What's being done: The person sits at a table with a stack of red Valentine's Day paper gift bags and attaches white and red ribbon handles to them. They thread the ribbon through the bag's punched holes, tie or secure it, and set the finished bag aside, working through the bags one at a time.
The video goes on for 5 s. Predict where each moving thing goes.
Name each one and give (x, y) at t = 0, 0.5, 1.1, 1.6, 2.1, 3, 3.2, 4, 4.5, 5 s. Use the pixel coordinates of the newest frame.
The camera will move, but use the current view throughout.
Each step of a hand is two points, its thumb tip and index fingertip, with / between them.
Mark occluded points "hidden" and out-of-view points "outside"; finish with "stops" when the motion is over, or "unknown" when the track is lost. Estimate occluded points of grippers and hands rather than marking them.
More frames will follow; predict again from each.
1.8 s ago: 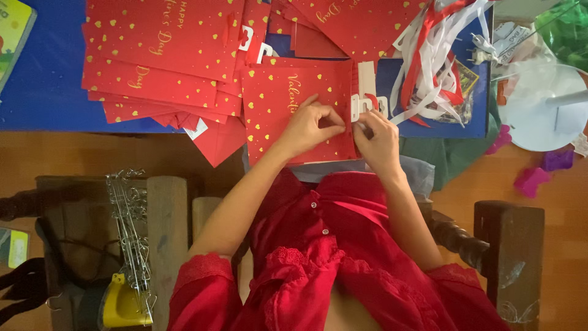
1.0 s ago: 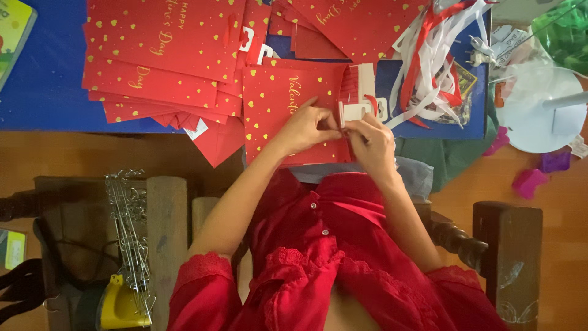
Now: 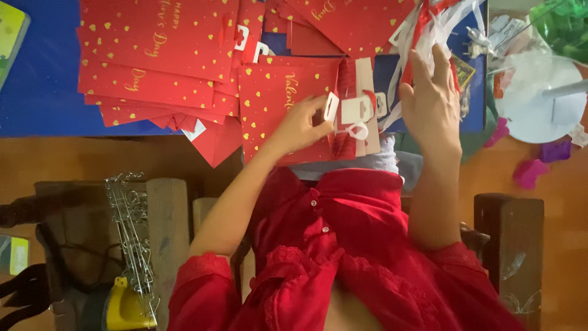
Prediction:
red Valentine's gift bag with gold hearts: (292, 113) (292, 109) (301, 82) (294, 101) stops
white ribbon handle: hidden hidden (348, 96) (337, 112) (325, 109) (317, 107) (319, 107) (309, 101) (319, 111) (319, 113)
left hand: (331, 125)/(332, 112) (327, 112)/(318, 106) (336, 95)/(329, 96) (340, 105)/(330, 105) (321, 103)/(317, 107) (318, 94)/(320, 96) (319, 97)/(321, 100) (307, 84)/(311, 87) (325, 92)/(325, 90) (322, 92)/(321, 90)
right hand: (405, 89)/(415, 54) (356, 119)/(351, 100) (356, 95)/(359, 86) (359, 98)/(343, 92) (343, 105)/(341, 100) (348, 106)/(347, 95) (346, 100)/(345, 93) (343, 105)/(338, 102) stops

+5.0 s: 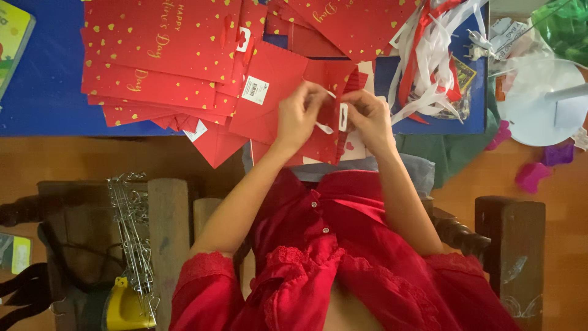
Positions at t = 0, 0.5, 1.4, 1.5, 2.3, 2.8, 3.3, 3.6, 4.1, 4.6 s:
white ribbon handle: (321, 114) (326, 115) (321, 105) (321, 104) (327, 119) (328, 120) (326, 118) (328, 120) (324, 120) (313, 76)
left hand: (323, 93)/(323, 91) (334, 100)/(333, 89) (336, 98)/(332, 93) (339, 103)/(336, 91) (337, 101)/(334, 97) (338, 102)/(337, 95) (334, 97)/(335, 92) (337, 100)/(337, 92) (326, 83)/(327, 81) (353, 131)/(340, 115)
right hand: (345, 105)/(342, 103) (344, 103)/(346, 95) (348, 101)/(345, 99) (348, 101)/(345, 98) (351, 99)/(348, 98) (352, 99)/(351, 97) (349, 102)/(346, 98) (350, 100)/(346, 96) (351, 97)/(349, 94) (353, 98)/(350, 91)

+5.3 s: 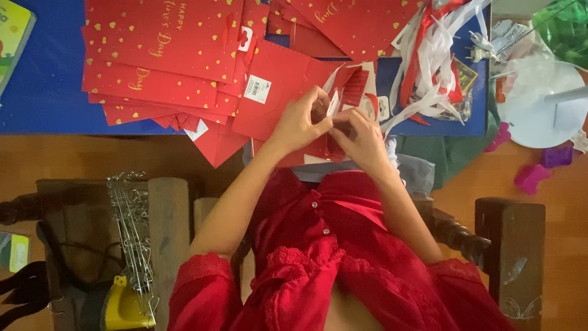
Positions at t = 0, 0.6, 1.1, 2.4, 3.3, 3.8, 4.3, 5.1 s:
white ribbon handle: (329, 85) (331, 92) (327, 90) (307, 81) (296, 86) (342, 124) stops
right hand: (334, 131)/(334, 120) (351, 122)/(345, 116) (336, 126)/(337, 119) (335, 127)/(338, 121) (343, 118)/(346, 116) (333, 129)/(338, 118) (337, 125)/(338, 119) (335, 124)/(340, 118)

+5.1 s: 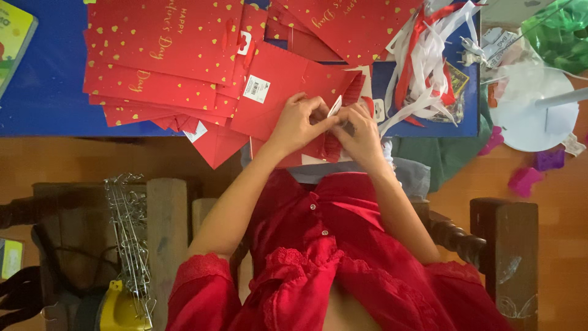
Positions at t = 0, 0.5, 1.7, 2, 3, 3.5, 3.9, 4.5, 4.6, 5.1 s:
red Valentine's gift bag with gold hearts: (293, 101) (293, 101) (293, 101) (293, 101) (293, 101) (294, 101) (294, 101) (304, 103) (306, 99) (308, 96)
left hand: (336, 121)/(325, 118) (337, 119)/(324, 115) (328, 129)/(330, 120) (325, 127)/(326, 125) (327, 129)/(325, 123) (332, 129)/(322, 123) (328, 126)/(320, 118) (325, 115)/(327, 101) (318, 104)/(321, 87) (338, 109)/(337, 109)
right hand: (332, 127)/(337, 121) (329, 131)/(335, 119) (336, 127)/(339, 121) (335, 127)/(339, 116) (339, 125)/(330, 110) (343, 122)/(334, 110) (383, 97)/(377, 89) (383, 107)/(389, 89) (374, 121)/(392, 92) (358, 128)/(362, 103)

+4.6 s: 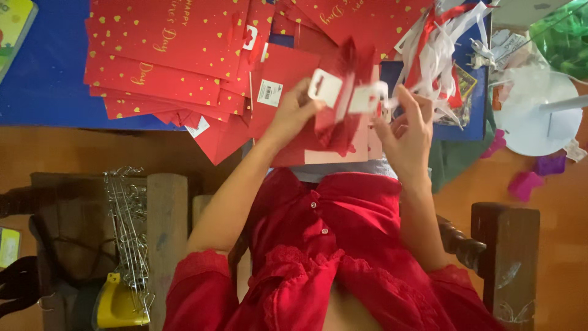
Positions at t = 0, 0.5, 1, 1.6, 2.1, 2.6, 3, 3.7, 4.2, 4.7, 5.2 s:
red Valentine's gift bag with gold hearts: (311, 97) (313, 94) (370, 44) (354, 10) stops
cream and red gift bag: (323, 155) (323, 155) (323, 155) (323, 155) (315, 114) (315, 114) (316, 114) (314, 120) (313, 120) (311, 120) (308, 117)
white ribbon handle: hidden hidden (358, 112) (358, 112) (358, 112) (358, 112) (358, 112) (343, 126) (341, 124) (338, 120) (330, 108)
left hand: (322, 102)/(326, 85) (343, 109)/(341, 108) (322, 90)/(322, 89) (341, 112)/(335, 112) (342, 118)/(336, 117) (342, 115)/(336, 116) (339, 112)/(335, 114) (341, 109)/(338, 109) (337, 111)/(334, 108) (332, 114)/(332, 112) (320, 103)/(318, 107)
right hand: (378, 122)/(398, 93) (362, 129)/(367, 103) (427, 77)/(428, 65) (377, 117)/(382, 99) (367, 129)/(377, 102) (355, 139)/(359, 114) (353, 141)/(362, 111) (346, 139)/(344, 115) (354, 122)/(346, 104) (343, 113)/(341, 102) (349, 101)/(345, 97)

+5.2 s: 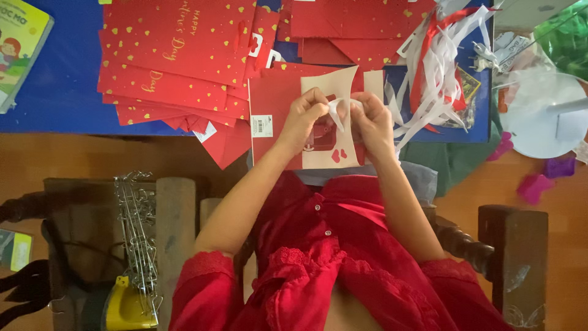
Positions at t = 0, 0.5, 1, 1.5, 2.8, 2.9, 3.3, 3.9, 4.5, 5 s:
white ribbon handle: (334, 112) (330, 125) (324, 109) (323, 122) (326, 140) (326, 140) (325, 146) (334, 149) (329, 153) (329, 153)
left hand: (325, 107)/(323, 111) (337, 108)/(336, 101) (316, 98)/(321, 96) (324, 92)/(323, 91) (331, 101)/(327, 99) (327, 101)/(324, 101) (323, 100)/(319, 99) (335, 108)/(332, 105) (333, 108)/(331, 108) (330, 105)/(326, 104)
right hand: (353, 105)/(349, 101) (347, 104)/(342, 106) (350, 103)/(345, 105) (345, 105)/(340, 105) (345, 110)/(339, 108) (345, 110)/(338, 108) (347, 109)/(343, 107) (344, 113)/(340, 110) (347, 111)/(344, 110) (345, 109)/(341, 109)

